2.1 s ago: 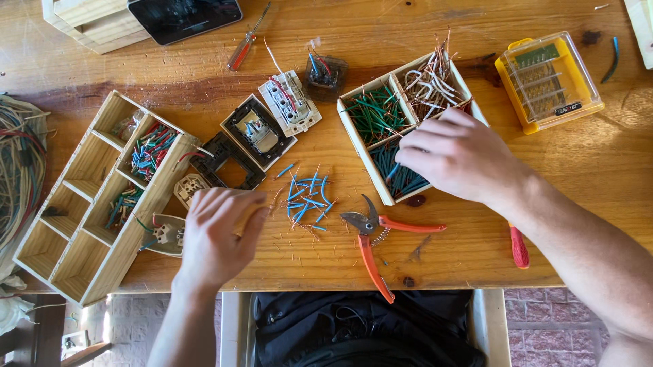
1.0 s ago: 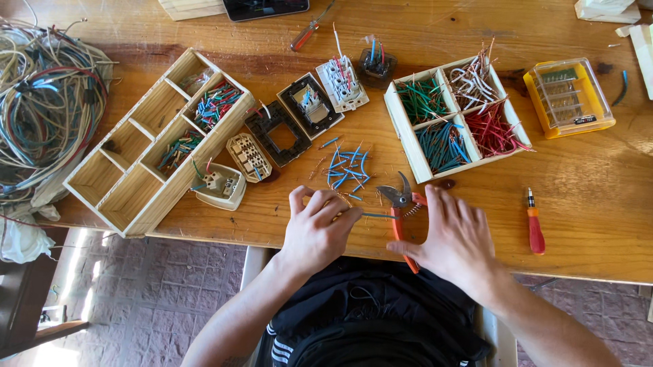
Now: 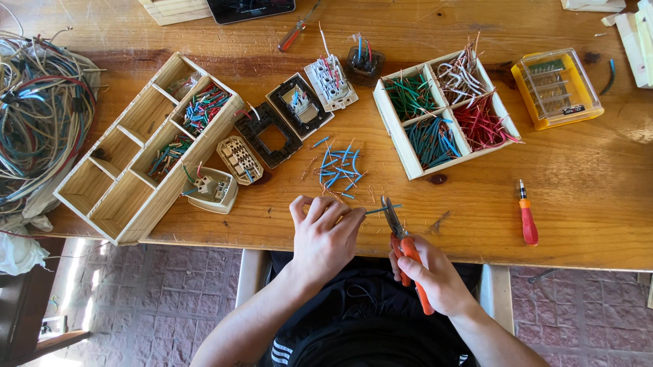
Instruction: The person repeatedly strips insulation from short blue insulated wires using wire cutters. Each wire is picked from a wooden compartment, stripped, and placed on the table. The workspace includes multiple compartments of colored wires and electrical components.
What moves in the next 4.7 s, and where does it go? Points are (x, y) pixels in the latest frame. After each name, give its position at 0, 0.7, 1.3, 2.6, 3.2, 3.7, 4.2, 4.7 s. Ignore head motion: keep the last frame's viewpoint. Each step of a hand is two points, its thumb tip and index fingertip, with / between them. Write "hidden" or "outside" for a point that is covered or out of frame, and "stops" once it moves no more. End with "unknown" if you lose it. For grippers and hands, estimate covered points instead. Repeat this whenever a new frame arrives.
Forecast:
orange-handled cutters: (404, 245) (410, 242) (402, 250) (408, 249) (410, 252) (410, 251) (412, 252) (409, 221)
short blue wire: (377, 210) (393, 206) (390, 212) (393, 210) (395, 211) (395, 210) (395, 212) (375, 202)
left hand: (359, 210)/(360, 215) (396, 239)/(401, 221) (383, 215)/(384, 210) (390, 213)/(385, 212) (389, 215)/(386, 229) (390, 215)/(382, 220) (388, 210)/(373, 242) (367, 204)/(367, 205)
right hand: (400, 257)/(393, 258) (406, 253)/(401, 263) (397, 263)/(393, 264) (400, 264)/(400, 266) (401, 269)/(398, 263) (403, 268)/(399, 263) (405, 270)/(402, 264) (398, 243)/(427, 205)

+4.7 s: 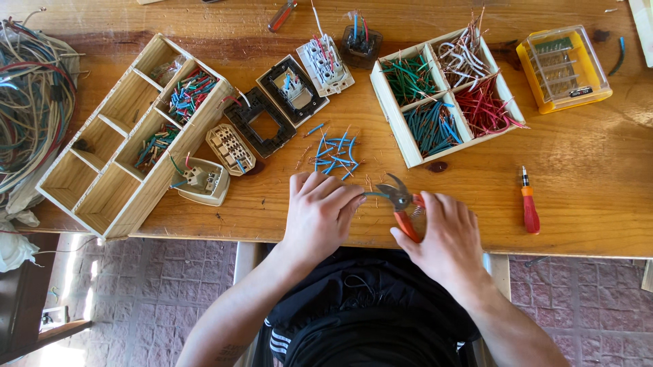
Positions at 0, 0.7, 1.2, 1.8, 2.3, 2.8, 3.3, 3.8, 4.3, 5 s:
orange-handled cutters: (406, 211) (389, 204) stops
short blue wire: (369, 194) (375, 193) (377, 198) (378, 201) (378, 201) (379, 201) (378, 201) (378, 201) (379, 201) (377, 206)
left hand: (361, 196)/(361, 196) (363, 196)/(368, 198) (370, 200)/(368, 199) (369, 202)/(368, 205) (366, 204)/(369, 205) (365, 204)/(368, 204) (365, 203)/(369, 205) (365, 203)/(368, 206) (364, 203)/(369, 208) (365, 206)/(369, 217)
right hand: (395, 233)/(424, 194) (389, 189)/(385, 210) (388, 196)/(383, 205) (389, 199)/(381, 202) (391, 198)/(383, 200) (392, 198)/(384, 199) (395, 198)/(389, 198) (396, 198)/(389, 196) stops

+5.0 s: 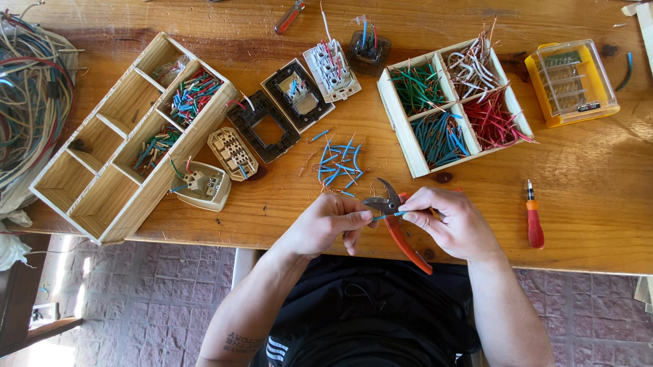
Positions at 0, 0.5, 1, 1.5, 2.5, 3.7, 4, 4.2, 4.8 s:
short blue wire: (383, 217) (381, 221) (356, 195) hidden hidden hidden hidden hidden hidden
left hand: (370, 216)/(374, 227) (370, 219)/(374, 233) (349, 196)/(353, 203) (341, 177)/(341, 166) (132, 153)/(119, 143) (367, 214)/(361, 213) (365, 212)/(366, 213) (368, 212)/(365, 216) (368, 203)/(365, 228)
right hand: (406, 211)/(400, 211) (409, 215)/(405, 214) (432, 194)/(427, 196) (403, 199)/(398, 201) (376, 183)/(372, 169) (383, 207)/(378, 209) (389, 211)/(386, 214) (391, 210)/(388, 212) (400, 207)/(396, 211)

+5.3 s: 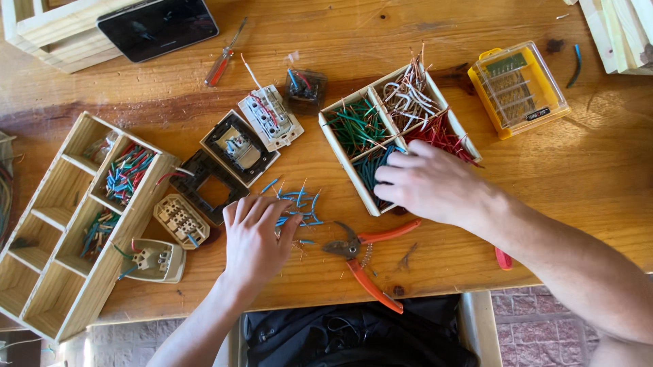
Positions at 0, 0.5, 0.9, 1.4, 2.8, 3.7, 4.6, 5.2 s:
orange-handled cutters: (360, 253) (360, 253) (360, 253) (360, 253) (374, 291) (375, 290) (379, 290) (381, 292)
short blue wire: hidden (399, 175) (381, 217) (320, 253) (347, 258) (347, 269) (353, 254) (356, 259)
left hand: (299, 216)/(289, 204) (320, 214)/(318, 207) (364, 229)/(362, 213) (313, 256)/(310, 256) (340, 264)/(335, 280) (329, 274)/(333, 279) (354, 257)/(344, 278) (356, 263)/(355, 275)
right hand: (395, 188)/(390, 194) (399, 179)/(398, 177) (386, 221)/(389, 211) (361, 296)/(385, 226) (378, 322)/(368, 293) (376, 323)/(371, 300) (382, 326)/(374, 296) (384, 329)/(377, 297)

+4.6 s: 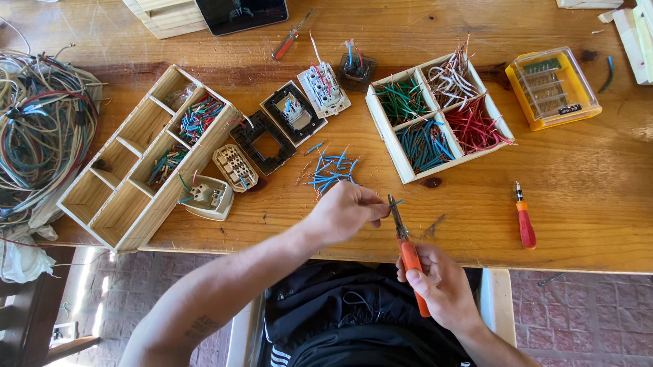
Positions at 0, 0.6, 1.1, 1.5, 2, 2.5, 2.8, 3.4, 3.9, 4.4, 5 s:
orange-handled cutters: (407, 248) (409, 250) (411, 249) (410, 218) (397, 214) stops
short blue wire: (390, 205) (393, 207) (393, 206) (378, 196) (385, 200) (384, 210) (380, 212) hidden hidden hidden hidden
left hand: (390, 208)/(379, 226) (393, 210)/(390, 223) (393, 210)/(393, 222) (372, 196)/(372, 195) (375, 201)/(376, 210) (379, 213)/(378, 214) (377, 214)/(376, 220) (345, 173)/(348, 158) (354, 210)/(352, 205) (155, 167)/(157, 167) (285, 136)/(282, 133)
right hand: (410, 271)/(402, 254) (411, 274)/(405, 253) (415, 273)/(408, 253) (406, 241)/(432, 209) (389, 210)/(388, 218) (388, 211)/(387, 208) (387, 213)/(385, 209) (392, 191)/(391, 190) (357, 222)/(374, 226) (434, 168)/(424, 172) (430, 139)/(436, 138)

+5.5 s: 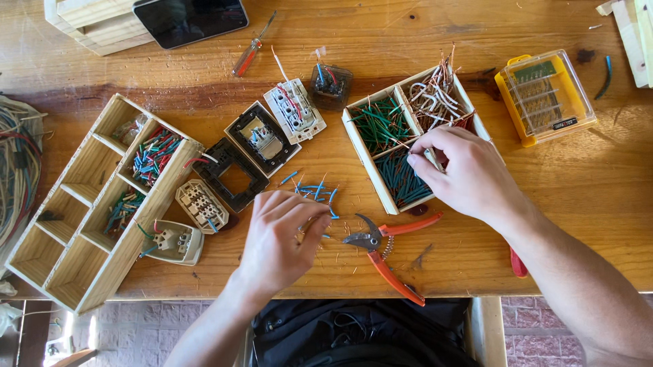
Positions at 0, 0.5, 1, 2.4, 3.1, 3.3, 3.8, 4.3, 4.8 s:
orange-handled cutters: (381, 243) (381, 243) (381, 243) (381, 291) (376, 286) (377, 286) (376, 287) (372, 294) (372, 293)
short blue wire: (406, 147) (372, 246) (358, 269) (340, 258) (344, 262) (343, 263) (343, 268) (345, 262) (344, 262)
left hand: (326, 218)/(329, 213) (364, 251)/(366, 247) (349, 271)/(345, 271) (331, 257)/(333, 260) (334, 260)/(335, 263) (333, 261)/(335, 265) (337, 267)/(337, 266) stops
right hand: (416, 156)/(415, 154) (378, 247)/(374, 245) (363, 275)/(366, 266) (380, 318)/(370, 294) (372, 310)/(366, 288) (372, 310)/(366, 288) (371, 312)/(366, 289) (366, 320)/(365, 295) (366, 320)/(363, 292)

